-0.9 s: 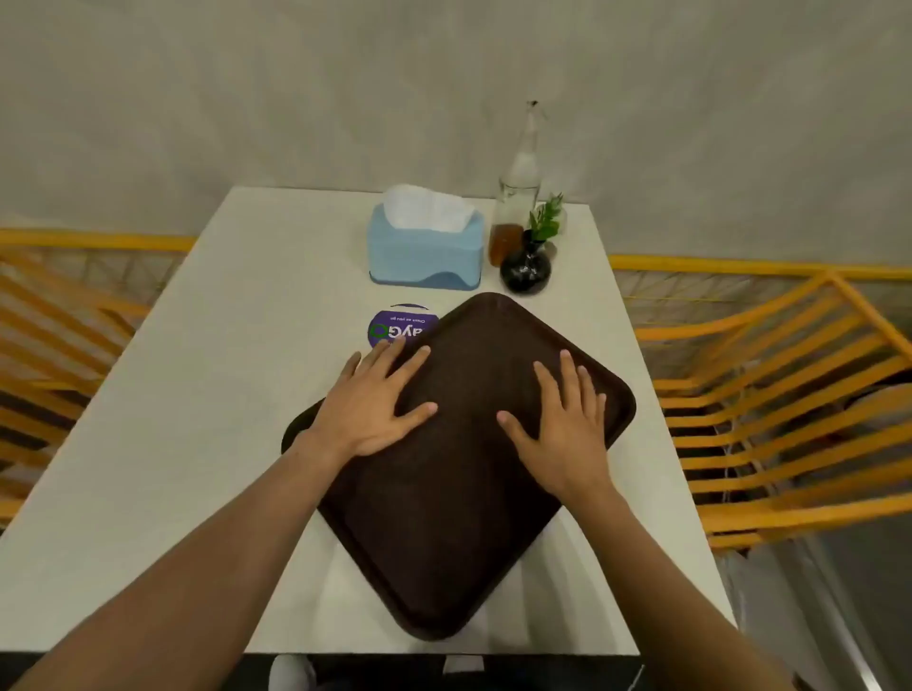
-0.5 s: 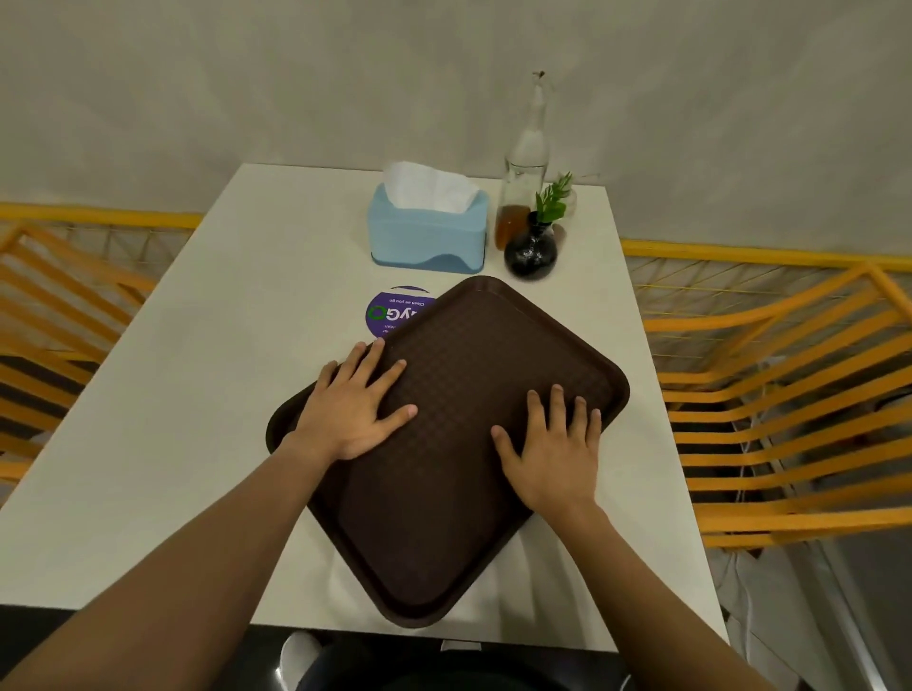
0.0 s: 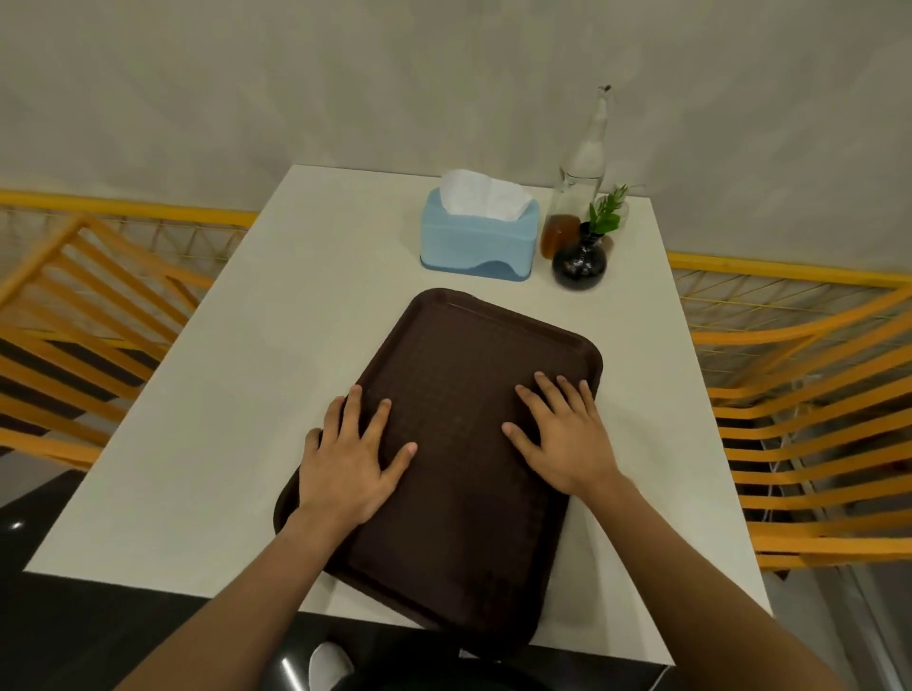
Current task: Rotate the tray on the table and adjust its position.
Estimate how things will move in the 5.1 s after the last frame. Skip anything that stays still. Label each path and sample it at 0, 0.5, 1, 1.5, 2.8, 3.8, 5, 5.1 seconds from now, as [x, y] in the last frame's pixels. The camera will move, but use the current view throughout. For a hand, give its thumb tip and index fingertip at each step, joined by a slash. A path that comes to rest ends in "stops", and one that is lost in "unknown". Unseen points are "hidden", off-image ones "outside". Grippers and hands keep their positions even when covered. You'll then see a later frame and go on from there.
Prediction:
dark brown plastic tray: [452, 445] [399, 445] [393, 444] [357, 406] [287, 364] [288, 365] [282, 352] [282, 352]
left hand: [409, 441]/[384, 401] [305, 451]/[294, 413] [272, 446]/[268, 403] [237, 406]/[232, 369] [185, 372]/[174, 331] [187, 372]/[174, 331] [164, 365]/[161, 325] [182, 365]/[178, 320]
right hand: [508, 421]/[520, 387] [500, 425]/[505, 408] [490, 458]/[508, 430] [441, 405]/[458, 376] [314, 388]/[373, 356] [318, 388]/[381, 354] [335, 397]/[397, 374] [349, 403]/[402, 383]

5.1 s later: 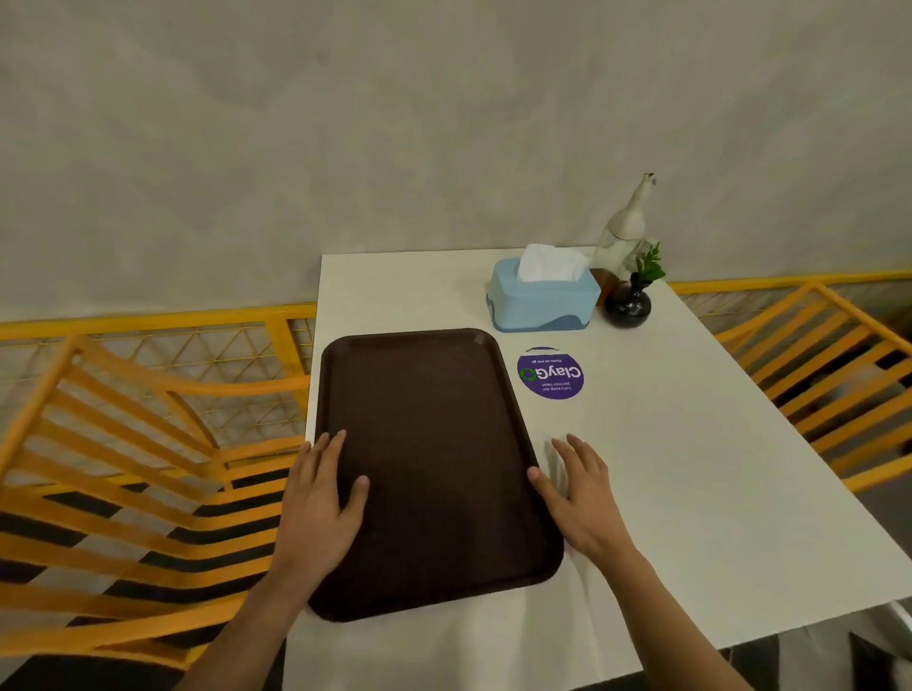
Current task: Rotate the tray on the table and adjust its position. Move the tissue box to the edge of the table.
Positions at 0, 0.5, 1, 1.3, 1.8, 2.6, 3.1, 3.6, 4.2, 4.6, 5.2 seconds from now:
light blue tissue box: [543, 293] [543, 293] [545, 292] [540, 295] [535, 298] [495, 276] [404, 270] [383, 275] [377, 268] [371, 257] [370, 256]
left hand: [364, 473]/[337, 428] [531, 353]/[497, 314] [555, 316]/[506, 271] [553, 314]/[493, 274] [545, 316]/[504, 286] [495, 290]/[456, 261] [386, 289]/[349, 254] [358, 290]/[328, 256] [353, 289]/[321, 251] [344, 280]/[319, 250] [339, 280]/[309, 256]
right hand: [535, 467]/[557, 437] [592, 359]/[606, 338] [582, 303]/[606, 273] [573, 311]/[597, 278] [573, 323]/[585, 291] [533, 294]/[547, 273] [430, 290]/[454, 261] [397, 290]/[426, 267] [393, 278]/[418, 255] [393, 275]/[411, 260] [392, 272]/[412, 262]

